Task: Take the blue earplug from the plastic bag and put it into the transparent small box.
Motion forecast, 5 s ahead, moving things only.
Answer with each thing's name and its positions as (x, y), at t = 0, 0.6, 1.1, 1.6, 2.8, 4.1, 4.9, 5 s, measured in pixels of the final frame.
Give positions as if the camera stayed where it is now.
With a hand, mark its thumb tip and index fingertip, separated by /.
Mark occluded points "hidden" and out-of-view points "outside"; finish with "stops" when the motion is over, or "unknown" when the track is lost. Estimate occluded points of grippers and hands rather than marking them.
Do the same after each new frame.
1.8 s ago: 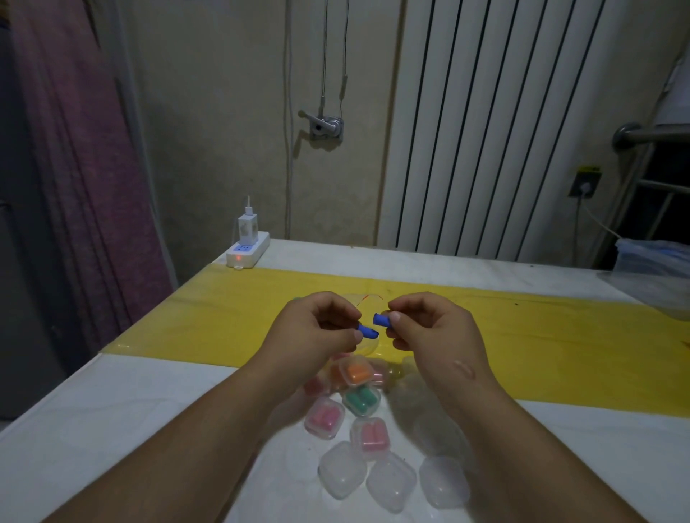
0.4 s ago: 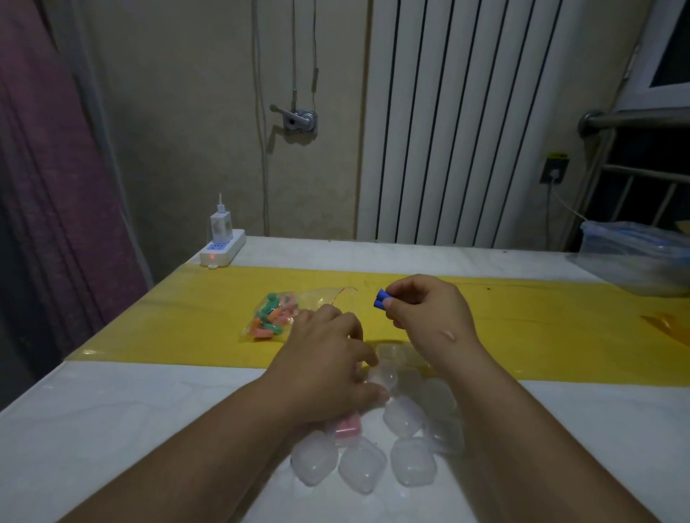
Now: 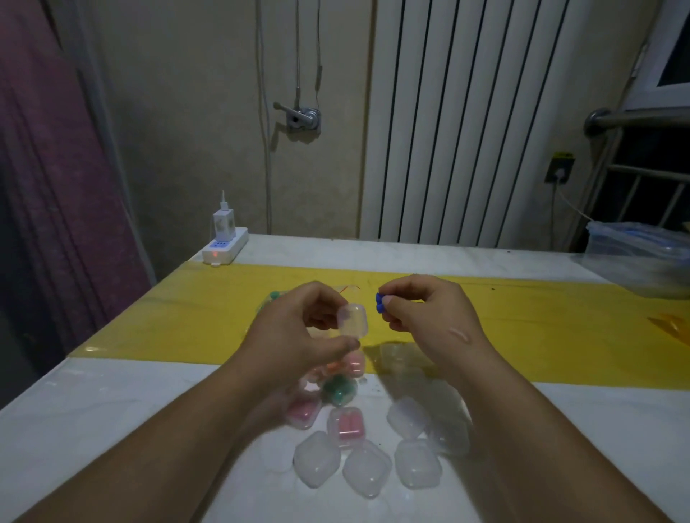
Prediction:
pair of blue earplugs: (381, 303) (348, 325) (350, 329) (347, 332) (357, 329) (342, 318) (341, 309) (355, 311)
small transparent box: (353, 320) (328, 308) (328, 308) (333, 309) (330, 319) (319, 317) (341, 308) (354, 309)
left hand: (354, 345)/(348, 313) (335, 314)/(332, 309) (342, 323)/(319, 297) (344, 321)/(337, 295) (319, 326)/(337, 308) (340, 339)/(339, 304) (330, 305)/(334, 282) (317, 292)/(325, 276)
right hand: (389, 299)/(379, 295) (355, 315)/(342, 310) (354, 316)/(344, 315) (347, 320)/(339, 322) (358, 320)/(350, 319) (348, 311)/(359, 305) (348, 297)/(347, 295) (358, 298)/(359, 299)

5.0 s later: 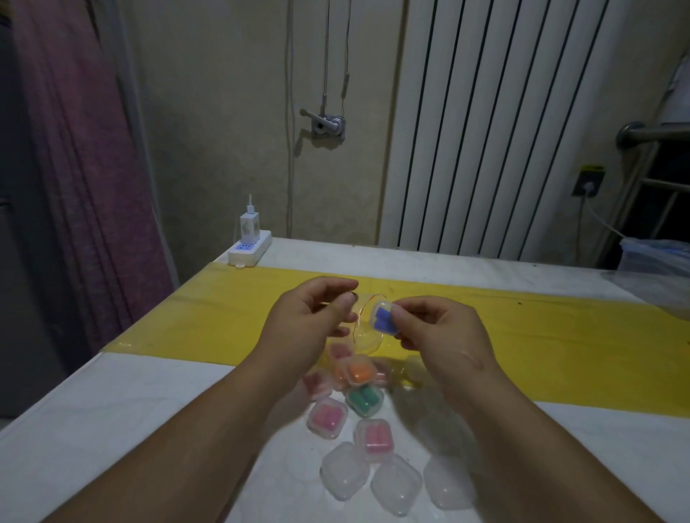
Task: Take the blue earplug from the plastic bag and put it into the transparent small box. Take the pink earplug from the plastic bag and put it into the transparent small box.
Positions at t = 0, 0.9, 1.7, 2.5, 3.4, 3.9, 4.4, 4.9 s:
pair of blue earplugs: (385, 320) (393, 400) stops
small transparent box: (384, 318) (393, 401) stops
clear plastic bag of earplugs: (361, 324) (361, 324) (306, 312) (306, 311) (308, 314) (298, 314) (312, 317) (306, 318)
left hand: (348, 299)/(356, 284) (260, 315)/(290, 283) (290, 326)/(292, 319) (288, 322)/(291, 321) (287, 325)/(288, 325) (290, 328)/(290, 327) (285, 329)/(290, 329) (286, 321)/(288, 327)
right hand: (389, 308)/(389, 308) (382, 362)/(383, 365) (336, 326)/(322, 328) (311, 319)/(308, 322) (315, 330)/(320, 330) (308, 325)/(309, 322) (329, 320)/(320, 323) (296, 330)/(307, 338)

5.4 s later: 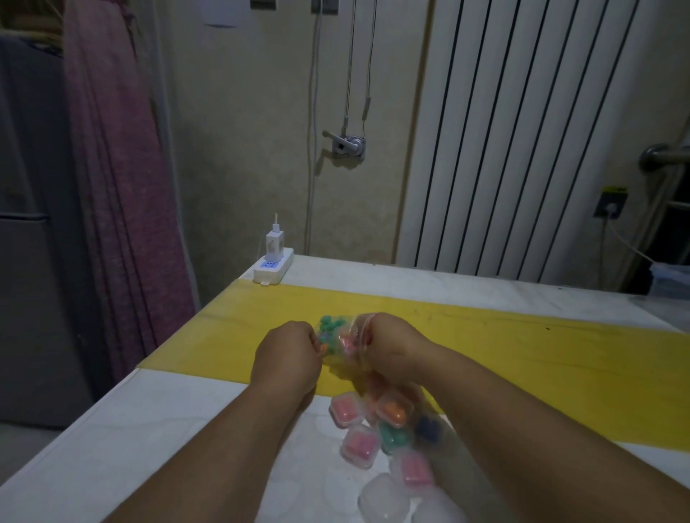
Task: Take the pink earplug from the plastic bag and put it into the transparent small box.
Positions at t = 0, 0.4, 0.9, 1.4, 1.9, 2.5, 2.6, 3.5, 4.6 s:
small transparent box: hidden (474, 466) (474, 466) (474, 466) (474, 466) (474, 466) (474, 466) (399, 334) (404, 348)
pair of pink earplugs: hidden (418, 341) (419, 364) (421, 353) (418, 348) (434, 342) (441, 342) (429, 360) (418, 367)
clear plastic bag of earplugs: (342, 341) (367, 344) (426, 364) stops
left hand: (314, 342)/(313, 347) (317, 344)/(318, 342) (400, 351)/(394, 350) (404, 360)/(407, 348) (411, 360)/(406, 351) (425, 368)/(420, 367) (457, 398)/(450, 393) (406, 333)/(425, 318) (415, 348)/(404, 339)
right hand: (350, 352)/(354, 355) (412, 339)/(421, 346) (402, 363)/(406, 360) (422, 346)/(430, 346) (419, 336)/(427, 337) (427, 342)/(436, 339) (432, 340)/(441, 339) (438, 348)/(430, 348) (415, 347)/(418, 376)

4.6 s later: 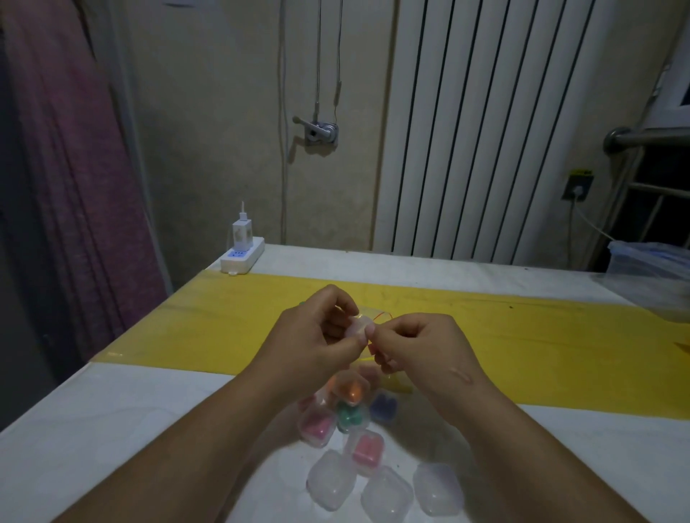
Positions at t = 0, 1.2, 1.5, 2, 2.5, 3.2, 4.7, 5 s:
small transparent box: (359, 329) (359, 330) (351, 319) (337, 325) (339, 325) (339, 324) (364, 319) (365, 321)
pair of pink earplugs: (372, 346) (377, 344) (378, 344) (391, 314) (366, 322) stops
left hand: (369, 328)/(358, 319) (368, 334)/(358, 327) (332, 313)/(359, 287) (356, 337)/(361, 305) (361, 342)/(364, 307) (362, 339)/(365, 305) (358, 322)/(358, 297) (363, 325)/(359, 299)
right hand: (369, 327)/(372, 355) (369, 330)/(368, 354) (377, 327)/(374, 346) (399, 312)/(392, 307) (370, 324)/(373, 323) (367, 320)/(365, 319) (387, 305)/(367, 308) (375, 308)/(357, 314)

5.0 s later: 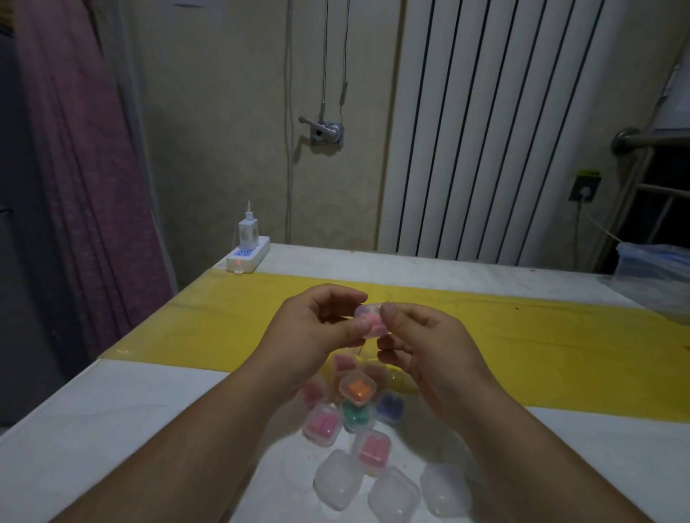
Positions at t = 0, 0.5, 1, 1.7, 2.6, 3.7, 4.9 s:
small transparent box: (372, 320) (405, 362) (391, 378) stops
pair of pink earplugs: (372, 322) (405, 363) (391, 378) stops
clear plastic bag of earplugs: (367, 347) (367, 347) (367, 347) (319, 322) (312, 316) (375, 321) (375, 321)
left hand: (370, 325)/(366, 299) (315, 291)/(322, 282) (292, 295)/(306, 282) (301, 327)/(309, 314) (300, 329)/(310, 317) (360, 309)/(369, 302) (364, 325)/(366, 316)
right hand: (382, 307)/(364, 313) (397, 357)/(400, 358) (397, 340)/(387, 336) (364, 335)/(339, 328) (319, 332)/(328, 334) (392, 335)/(390, 330) (380, 344)/(385, 324)

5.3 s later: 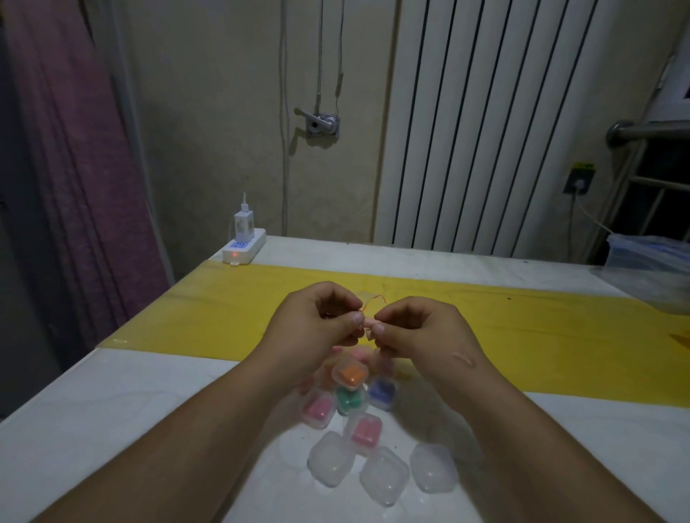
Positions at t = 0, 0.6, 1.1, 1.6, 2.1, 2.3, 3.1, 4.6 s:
small transparent box: (384, 476) (387, 474) (384, 382) (361, 320) (361, 317) (357, 321) (360, 312) (353, 305)
pair of pale pink earplugs: (369, 327) (388, 322) (399, 314) (387, 331) (375, 336) stops
left hand: (361, 317)/(361, 309) (393, 479)/(410, 431) (383, 388)/(408, 362) (353, 335)/(371, 296) (366, 331)/(380, 300) (363, 327)/(375, 306) (363, 321)/(358, 307) (330, 295)/(361, 277)
right hand: (369, 325)/(373, 325) (383, 315)/(391, 321) (396, 308)/(402, 301) (392, 330)/(382, 327) (371, 322)/(371, 338) (369, 321)/(367, 337) (368, 319)/(368, 338) (380, 328)/(370, 335)

